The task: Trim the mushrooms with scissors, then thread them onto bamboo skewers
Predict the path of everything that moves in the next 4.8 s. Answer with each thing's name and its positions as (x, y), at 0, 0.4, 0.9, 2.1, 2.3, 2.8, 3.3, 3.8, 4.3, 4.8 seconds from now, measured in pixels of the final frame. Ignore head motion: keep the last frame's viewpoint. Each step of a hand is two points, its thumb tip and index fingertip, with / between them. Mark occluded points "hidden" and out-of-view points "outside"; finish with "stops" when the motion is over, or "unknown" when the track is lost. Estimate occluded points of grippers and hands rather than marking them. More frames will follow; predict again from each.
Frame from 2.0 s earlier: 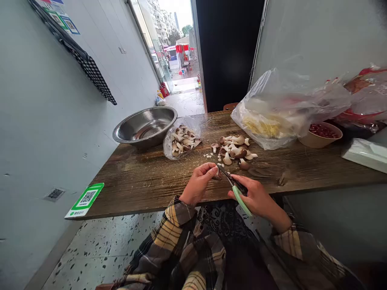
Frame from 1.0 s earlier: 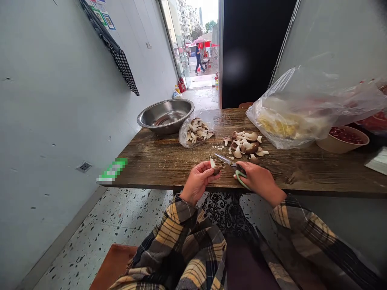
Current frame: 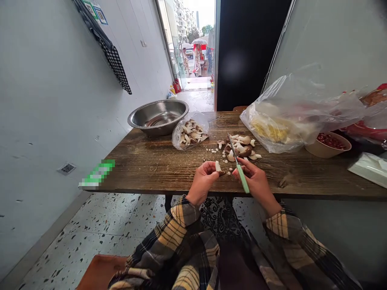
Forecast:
green-handled scissors: (238, 165) (237, 166) (253, 162) (252, 162) (252, 162) (250, 163) (251, 167) (254, 171) (250, 168) (252, 169)
left hand: (223, 173)/(221, 168) (223, 169)/(221, 165) (195, 127)/(194, 121) (228, 145)/(229, 146) (227, 144)/(229, 144) (225, 142)/(227, 145) (225, 145)/(223, 144) stops
right hand: (233, 171)/(234, 159) (231, 171)/(235, 157) (247, 165)/(252, 157) (245, 165)/(250, 157) (244, 166)/(250, 157) (244, 167)/(249, 158) (245, 171)/(249, 160) (251, 179)/(249, 162) (248, 177)/(245, 160) (248, 177)/(245, 161)

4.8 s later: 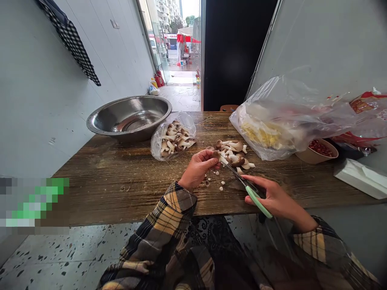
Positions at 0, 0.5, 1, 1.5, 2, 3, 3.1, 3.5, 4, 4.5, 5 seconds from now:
green-handled scissors: (248, 187) (249, 187) (248, 187) (248, 187) (259, 175) (225, 162) (233, 160) (240, 150) (245, 149) (242, 149) (237, 153)
right hand: (245, 198)/(240, 177) (246, 198)/(240, 176) (246, 197)/(240, 176) (245, 194)/(241, 177) (251, 183)/(252, 167) (225, 170)/(223, 157) (227, 166)/(231, 152) (229, 160)/(235, 147) (234, 157)/(240, 145) (233, 158)/(239, 145) (229, 160)/(234, 147)

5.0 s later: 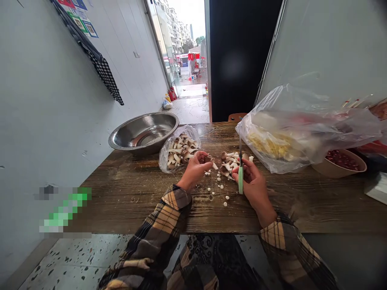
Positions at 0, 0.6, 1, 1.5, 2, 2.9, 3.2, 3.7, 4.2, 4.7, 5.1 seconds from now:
green-handled scissors: (241, 167) (242, 196) (243, 198) (244, 203) (250, 206) (248, 203) (246, 203) (246, 202) (249, 200) (244, 176) (232, 163)
brown-capped mushroom: (212, 164) (209, 165) (214, 170) (214, 172) (215, 171) (216, 171) (216, 172) (215, 173) (216, 173) (214, 170) (219, 172)
left hand: (215, 164)/(210, 157) (205, 165)/(204, 163) (212, 172)/(210, 168) (214, 174)/(211, 169) (215, 175)/(214, 167) (215, 176)/(214, 164) (216, 177)/(215, 165) (217, 177)/(213, 166) (217, 177)/(214, 166) (212, 173)/(209, 169) (220, 178)/(219, 171)
right hand: (232, 174)/(238, 160) (238, 204)/(238, 185) (237, 205)/(239, 188) (239, 208)/(241, 194) (245, 215)/(245, 196) (243, 212)/(240, 191) (242, 210)/(238, 191) (241, 208)/(238, 192) (245, 207)/(242, 191) (234, 185)/(238, 170) (220, 173)/(226, 159)

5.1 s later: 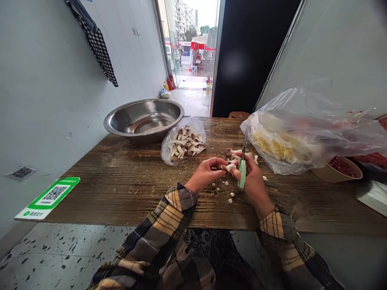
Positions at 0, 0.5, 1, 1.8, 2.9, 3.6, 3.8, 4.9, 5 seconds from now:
green-handled scissors: (243, 160) (242, 162) (246, 162) (272, 161) (248, 183) (246, 194) (248, 198) stops
brown-capped mushroom: hidden hidden hidden hidden (215, 161) (221, 167) (222, 170) (217, 165) (217, 165)
left hand: (230, 173)/(228, 167) (230, 171)/(229, 170) (225, 164)/(224, 163) (214, 151)/(214, 147) (215, 163)/(211, 160) (222, 169)/(217, 166) (223, 170)/(219, 168) (219, 168)/(215, 164) (218, 167)/(215, 164)
right hand: (229, 169)/(235, 155) (231, 171)/(236, 158) (234, 171)/(239, 158) (258, 162)/(263, 156) (242, 194)/(244, 176) (240, 200)/(241, 186) (242, 202)/(241, 190) (240, 205)/(242, 185) (242, 208)/(243, 188)

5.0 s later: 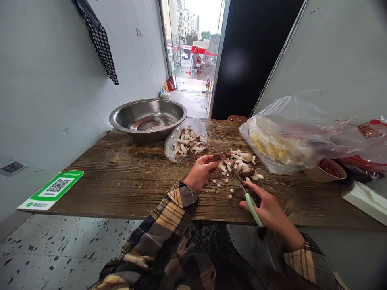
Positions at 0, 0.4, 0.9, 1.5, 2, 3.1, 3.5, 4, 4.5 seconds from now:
green-handled scissors: (247, 193) (245, 196) (245, 194) (252, 188) (235, 164) (235, 159) (234, 173) stops
brown-capped mushroom: (220, 162) (221, 162) (222, 161) (221, 164) (223, 166) (216, 156) (210, 150) stops
left hand: (221, 163)/(217, 161) (222, 164)/(219, 160) (223, 164)/(219, 160) (222, 166)/(219, 161) (226, 170)/(222, 164) (219, 158)/(217, 159) (213, 152)/(210, 151) (215, 153)/(213, 150) (216, 154)/(214, 151)
right hand: (241, 201)/(242, 184) (241, 204)/(239, 185) (240, 202)/(239, 184) (244, 194)/(245, 179) (226, 170)/(229, 159) (229, 164)/(229, 154) (230, 179)/(227, 164) stops

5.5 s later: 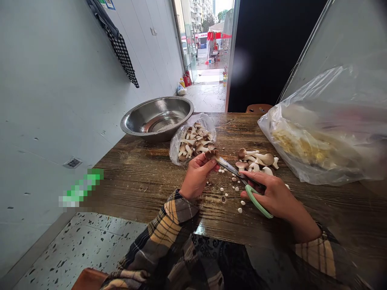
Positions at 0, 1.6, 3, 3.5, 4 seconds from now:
green-handled scissors: (248, 185) (259, 170) (274, 161) (277, 161) (274, 161)
brown-capped mushroom: (215, 157) (222, 165) hidden hidden hidden
left hand: (218, 161)/(218, 156) (227, 167)/(224, 164) (204, 130)/(202, 124) (243, 164)/(240, 163) (242, 177)/(249, 169)
right hand: (243, 192)/(238, 173) (248, 175)/(254, 158) (267, 166)/(272, 152) stops

